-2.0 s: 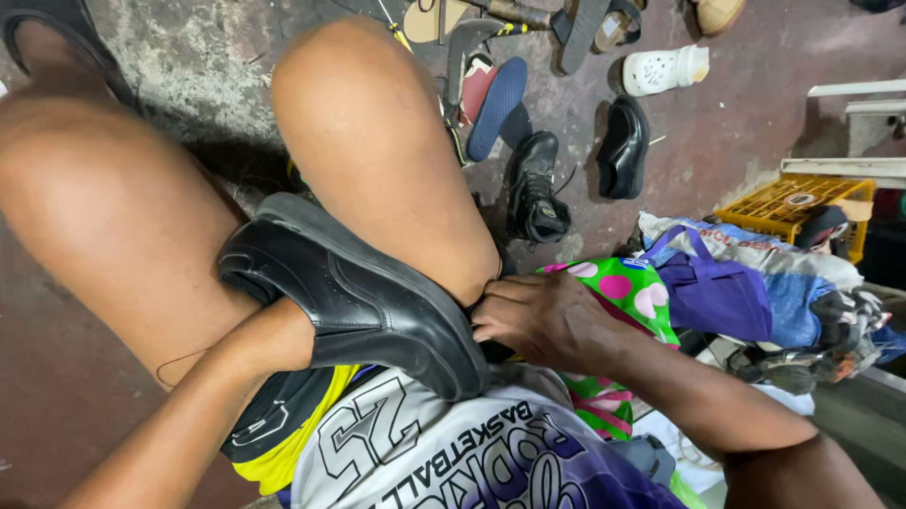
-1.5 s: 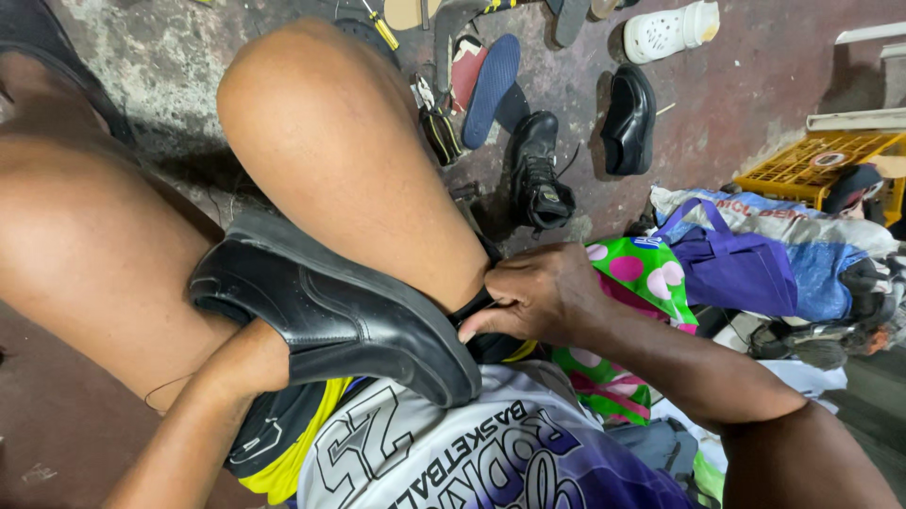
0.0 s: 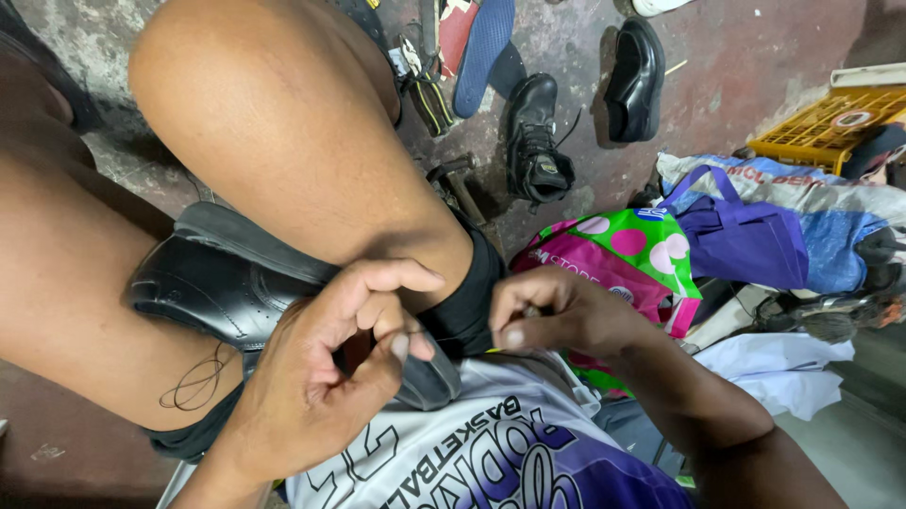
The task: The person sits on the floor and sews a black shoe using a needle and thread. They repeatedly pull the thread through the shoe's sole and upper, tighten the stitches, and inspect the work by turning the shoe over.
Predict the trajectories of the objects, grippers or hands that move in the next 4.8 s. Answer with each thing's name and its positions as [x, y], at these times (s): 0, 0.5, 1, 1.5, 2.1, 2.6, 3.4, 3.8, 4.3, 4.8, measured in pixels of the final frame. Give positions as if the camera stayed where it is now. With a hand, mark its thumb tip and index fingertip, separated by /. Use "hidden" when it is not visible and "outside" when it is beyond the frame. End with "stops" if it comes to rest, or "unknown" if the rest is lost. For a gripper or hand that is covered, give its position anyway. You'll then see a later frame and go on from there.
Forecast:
black leather slip-on shoe: [283, 300] [252, 307] [248, 309] [240, 317] [323, 294] [348, 283] [296, 296] [304, 296] [304, 299] [306, 306]
black sewing thread: [198, 382] [203, 371] [236, 362] [194, 386] [204, 373] hidden hidden [153, 367] [128, 382] [100, 398]
stitching awl needle: [521, 314] hidden hidden hidden [477, 319] [488, 306] [471, 321] [468, 322] [470, 321] hidden
left hand: [403, 343]/[437, 272] [460, 373]/[439, 222] [457, 381]/[433, 218] [391, 386]/[410, 327] [246, 392]/[221, 390] [198, 389]/[163, 364] [220, 367]/[207, 348] [84, 371]/[88, 350] [257, 366]/[257, 335] [252, 368]/[267, 358]
right hand: [502, 340]/[502, 341] [463, 321]/[457, 314] [672, 101]/[681, 99] [501, 308]/[470, 284] [438, 368]/[435, 286] [456, 347]/[456, 267] [435, 377]/[433, 295] [435, 373]/[429, 300] [437, 380]/[432, 298] [516, 380]/[495, 262]

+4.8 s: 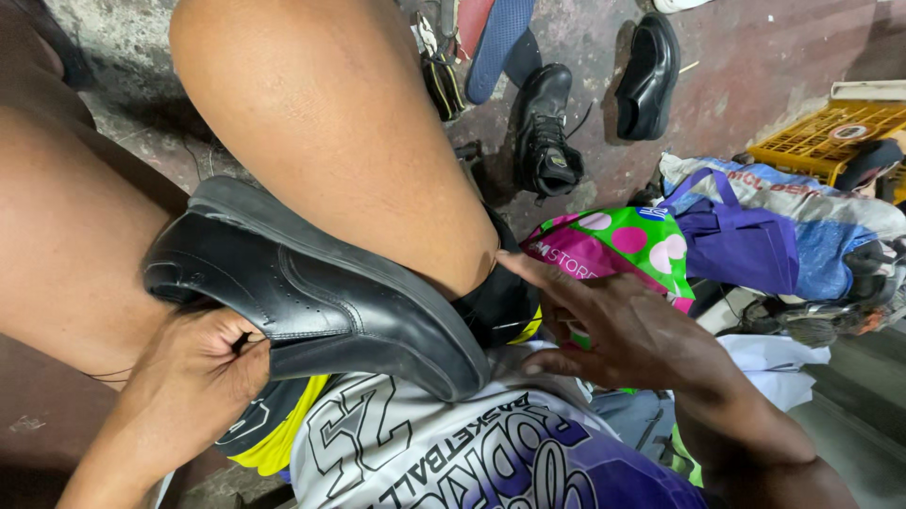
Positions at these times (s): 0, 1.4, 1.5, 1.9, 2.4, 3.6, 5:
black leather slip-on shoe: [319, 290] [353, 289] [346, 285] [340, 285] [293, 303] [306, 294] [292, 286]
black sewing thread: [108, 376] [155, 373] [124, 371] [122, 363] [124, 375] [149, 369] [113, 370]
stitching awl needle: hidden hidden hidden hidden [577, 305] [471, 355] [449, 355]
left hand: [263, 351]/[278, 341] [300, 328]/[331, 296] [298, 325]/[338, 286] [360, 294]/[376, 261] [295, 383]/[305, 335] [334, 384]/[334, 312] [345, 362]/[352, 314]
right hand: [530, 375]/[513, 256] [452, 226]/[475, 255] [452, 229]/[478, 256] [475, 237]/[476, 268] [534, 294]/[512, 262] [511, 356]/[461, 356] [458, 346]/[452, 345]

